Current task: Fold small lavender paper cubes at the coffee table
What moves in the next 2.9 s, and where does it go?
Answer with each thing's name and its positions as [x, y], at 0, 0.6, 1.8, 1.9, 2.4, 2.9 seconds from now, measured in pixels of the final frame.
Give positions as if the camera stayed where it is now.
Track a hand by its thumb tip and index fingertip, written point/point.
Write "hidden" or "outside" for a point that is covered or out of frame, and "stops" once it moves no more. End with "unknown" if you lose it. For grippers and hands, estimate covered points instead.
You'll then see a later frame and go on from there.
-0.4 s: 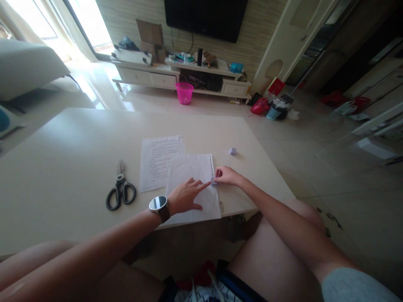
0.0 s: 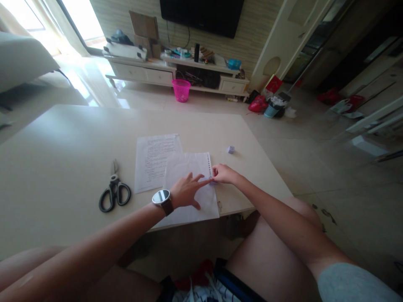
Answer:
small lavender cube with dark stripe: [212, 178] [212, 178] [228, 168] [231, 168] [231, 178] [231, 172]
left hand: [198, 210]/[213, 179] [199, 209]/[213, 181] [197, 208]/[204, 190] stops
right hand: [212, 181]/[214, 178] [210, 183]/[211, 180] [229, 174]/[228, 171] [231, 174]/[229, 170] [234, 184]/[228, 181] [234, 177]/[230, 174]

